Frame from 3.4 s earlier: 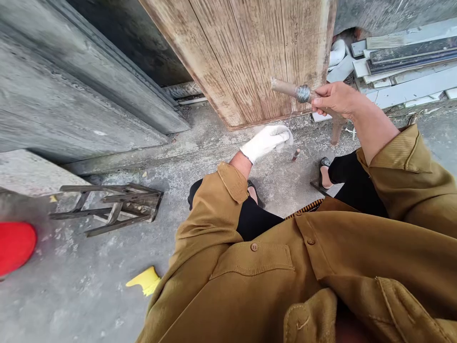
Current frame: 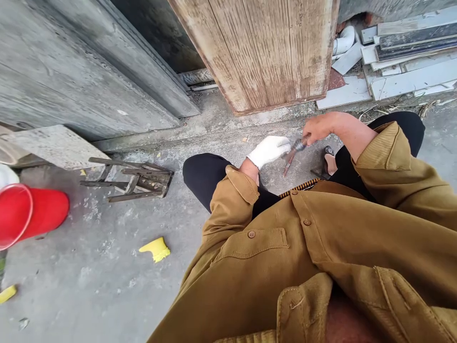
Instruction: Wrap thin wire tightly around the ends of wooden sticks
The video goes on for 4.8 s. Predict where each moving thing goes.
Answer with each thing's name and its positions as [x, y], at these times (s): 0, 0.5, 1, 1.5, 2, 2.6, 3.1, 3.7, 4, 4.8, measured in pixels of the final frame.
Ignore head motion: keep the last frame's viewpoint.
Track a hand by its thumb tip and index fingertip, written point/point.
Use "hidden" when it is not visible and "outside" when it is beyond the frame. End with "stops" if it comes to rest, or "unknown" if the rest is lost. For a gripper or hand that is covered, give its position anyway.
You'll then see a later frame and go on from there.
bent wooden stick with wire wrapping: [306, 140] [303, 104] [305, 145] [307, 112] [304, 147] [302, 127] [300, 121] [308, 141] [304, 143] [304, 150]
thin silver wire: [293, 146] [292, 123] [291, 149] [292, 131] [283, 141] [291, 136] [283, 129] [295, 146] [290, 144] [290, 148]
short reddish-brown stick: [288, 166] [282, 155] [284, 153] [282, 158] [275, 154] [287, 157] [287, 167] [287, 180] [281, 181] [280, 170]
left hand: [290, 148]/[286, 153] [295, 140]/[291, 146] [287, 142]/[284, 147] [292, 147]/[289, 152] [277, 133]/[274, 139] [291, 147]/[288, 152] unknown
right hand: [308, 147]/[310, 144] [294, 109]/[299, 115] [307, 152]/[309, 149] [306, 117]/[308, 116] [309, 156]/[311, 153] [303, 134]/[305, 133] [297, 128]/[304, 130] [312, 147]/[314, 146] [306, 154]/[310, 149] [309, 160]/[310, 155]

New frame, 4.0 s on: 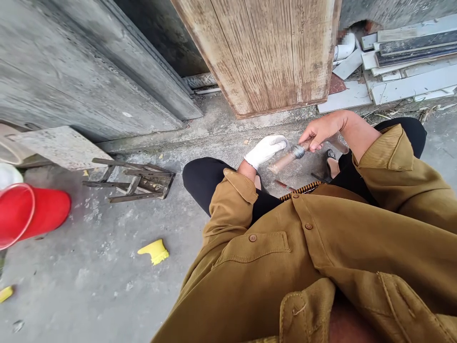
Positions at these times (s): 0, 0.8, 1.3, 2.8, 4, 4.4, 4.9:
bent wooden stick with wire wrapping: [306, 146] [305, 153] [307, 99] [306, 150] [305, 123] [302, 123] [304, 131]
thin silver wire: [291, 147] [291, 151] [296, 123] [293, 150] [288, 131] [294, 135] [291, 139]
short reddish-brown stick: [282, 184] [281, 172] [272, 174] [297, 177] [289, 163] [282, 176] [280, 167]
left hand: [290, 145]/[285, 149] [291, 143]/[284, 149] [298, 148]/[295, 155] [292, 145]/[288, 150] [289, 135]/[286, 143] [295, 147]/[294, 154] [292, 139]/[290, 147]
right hand: [308, 157]/[311, 152] [311, 163]/[311, 158] [299, 106]/[307, 109] [311, 158]/[312, 154] [302, 135]/[307, 132] [299, 132]/[304, 129] [306, 142]/[307, 139]

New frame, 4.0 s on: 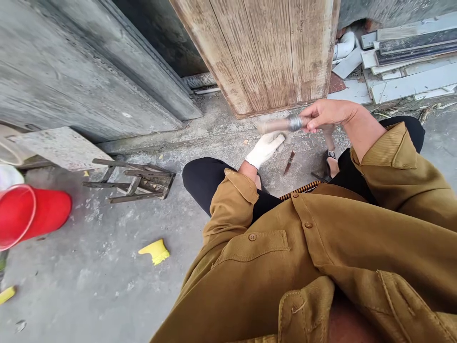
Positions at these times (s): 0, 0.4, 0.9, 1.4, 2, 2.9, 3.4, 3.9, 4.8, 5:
bent wooden stick with wire wrapping: [304, 122] [302, 122] [304, 130] [305, 134] [310, 97] [308, 102] [309, 147] [304, 111] [304, 119] [307, 113]
thin silver wire: [288, 131] [294, 135] [290, 138] [294, 141] [294, 119] [294, 124] [293, 148] [288, 126] [292, 131] [294, 126]
short reddish-brown stick: [289, 163] [282, 175] [281, 166] [285, 166] [292, 166] [288, 157] [276, 168] [274, 171] [285, 172] [285, 172]
left hand: [289, 134]/[286, 143] [295, 146]/[293, 153] [291, 138]/[289, 146] [294, 144]/[291, 152] [293, 140]/[291, 149] [293, 145]/[291, 152] [287, 142]/[284, 148] [287, 135]/[287, 145] [297, 143]/[295, 152] [290, 133]/[298, 143]
right hand: [302, 134]/[307, 131] [299, 131]/[304, 128] [306, 141]/[307, 138] [309, 140]/[309, 139] [304, 108]/[309, 109] [303, 109]/[309, 112] [314, 152]/[314, 151] [295, 120]/[306, 122] [305, 118]/[298, 123] [309, 113]/[300, 116]

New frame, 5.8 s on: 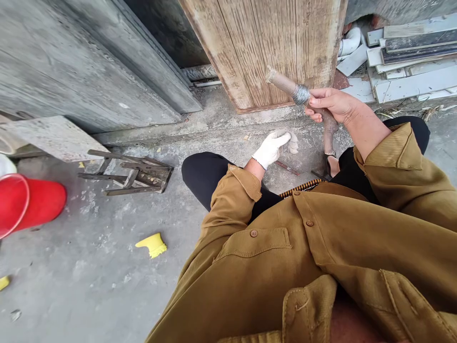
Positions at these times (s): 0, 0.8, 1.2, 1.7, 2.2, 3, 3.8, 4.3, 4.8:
bent wooden stick with wire wrapping: [311, 100] [312, 150] [315, 141] [310, 108] [311, 117] [313, 128] [313, 120] [313, 109] [311, 144]
thin silver wire: [296, 119] [303, 152] [301, 142] [299, 124] [299, 144] [298, 134] [296, 132] [288, 119] [294, 144]
short reddish-brown stick: [286, 168] [286, 168] [286, 168] [287, 167] [282, 163] [280, 166] [274, 166] stops
left hand: [292, 134]/[295, 141] [301, 154]/[298, 154] [295, 132]/[295, 142] [300, 144]/[299, 149] [289, 141]/[290, 144] [289, 141]/[290, 145] [289, 141]/[291, 145] [279, 132]/[281, 136] [285, 140]/[285, 142]
right hand: [308, 104]/[310, 105] [316, 160]/[313, 156] [317, 151]/[309, 149] [301, 111]/[302, 114] unknown

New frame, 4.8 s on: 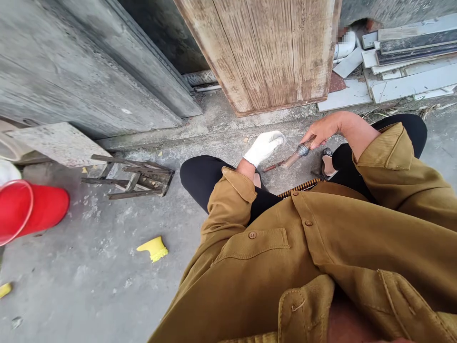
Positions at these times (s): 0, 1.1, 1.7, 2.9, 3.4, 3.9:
bent wooden stick with wire wrapping: [308, 144] [298, 118] [297, 136] [293, 102] [299, 122] hidden
thin silver wire: [292, 145] [284, 133] [278, 140] [283, 119] [279, 125] [284, 135]
short reddish-brown stick: [274, 166] hidden [270, 166] [269, 154] [262, 154] [271, 158]
right hand: [310, 149]/[303, 145] [289, 124]/[287, 122] [299, 143]/[287, 140] [287, 108]/[283, 101] [295, 128]/[284, 129] unknown

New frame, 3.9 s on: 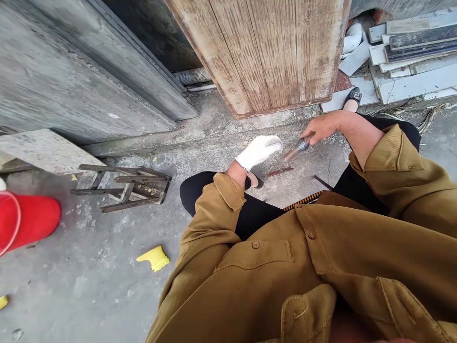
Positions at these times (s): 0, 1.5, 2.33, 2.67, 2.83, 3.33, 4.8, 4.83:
bent wooden stick with wire wrapping: hidden [301, 106] [304, 104] [308, 147] [307, 144] [298, 107] [306, 147] [305, 146]
thin silver wire: [291, 145] [285, 122] [287, 124] [293, 151] [289, 146] [286, 125] [289, 148] [288, 147]
short reddish-brown stick: [278, 171] [272, 170] [275, 178] [273, 171] [270, 171] [274, 165] [268, 162] [267, 161]
left hand: [281, 148]/[280, 151] [285, 140]/[284, 147] [291, 141]/[287, 149] [286, 150]/[283, 154] [284, 143]/[281, 148] [289, 145]/[286, 152] [281, 144]/[280, 148] [281, 143]/[280, 147]

